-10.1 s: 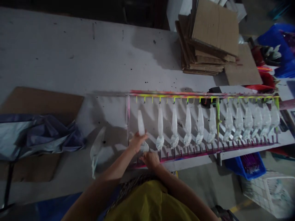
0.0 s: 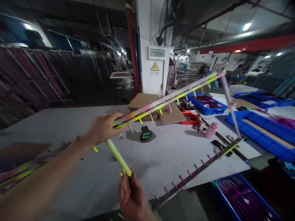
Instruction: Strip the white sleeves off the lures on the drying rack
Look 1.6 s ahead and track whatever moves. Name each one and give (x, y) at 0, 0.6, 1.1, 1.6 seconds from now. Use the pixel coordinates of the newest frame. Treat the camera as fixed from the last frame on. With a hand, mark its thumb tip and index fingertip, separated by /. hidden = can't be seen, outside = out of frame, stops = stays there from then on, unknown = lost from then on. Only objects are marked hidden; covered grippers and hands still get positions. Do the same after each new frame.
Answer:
metal rack with yellow pegs and crossbar: (134, 150) (142, 159) (174, 145) (174, 145)
left hand: (124, 126)/(120, 117) (149, 128)/(149, 127) unknown
right hand: (131, 175)/(132, 173) (141, 149)/(141, 150) (178, 185)/(176, 184) outside

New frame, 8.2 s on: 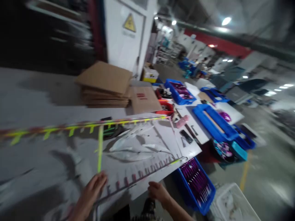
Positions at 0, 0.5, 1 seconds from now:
metal rack with yellow pegs and crossbar: (100, 155) (165, 142) hidden

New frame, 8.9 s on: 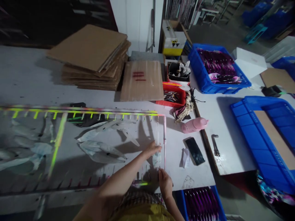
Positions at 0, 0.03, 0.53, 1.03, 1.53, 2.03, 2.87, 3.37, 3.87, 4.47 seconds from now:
white sleeved lure: hidden hidden (110, 147) (125, 164) (132, 159) (133, 156) (142, 144) (144, 146) stops
white sleeved lure: hidden hidden hidden hidden hidden hidden hidden (97, 138) (62, 155) (108, 163)
left hand: (162, 148)/(161, 146) (160, 147)/(159, 145) (119, 146)/(125, 144) (112, 145)/(112, 144) (130, 154)/(125, 149) (135, 151)/(131, 147) (148, 136)/(147, 134) (117, 138)/(113, 134) (86, 157)/(81, 150) (107, 163)/(105, 160)
right hand: (160, 170)/(157, 173) (160, 170)/(157, 172) (155, 176)/(153, 174) (143, 176)/(142, 178) (142, 175)/(143, 175) (143, 174)/(142, 174) (147, 166)/(144, 174) (148, 166)/(145, 171) (123, 179)/(124, 177) (124, 177)/(126, 177)

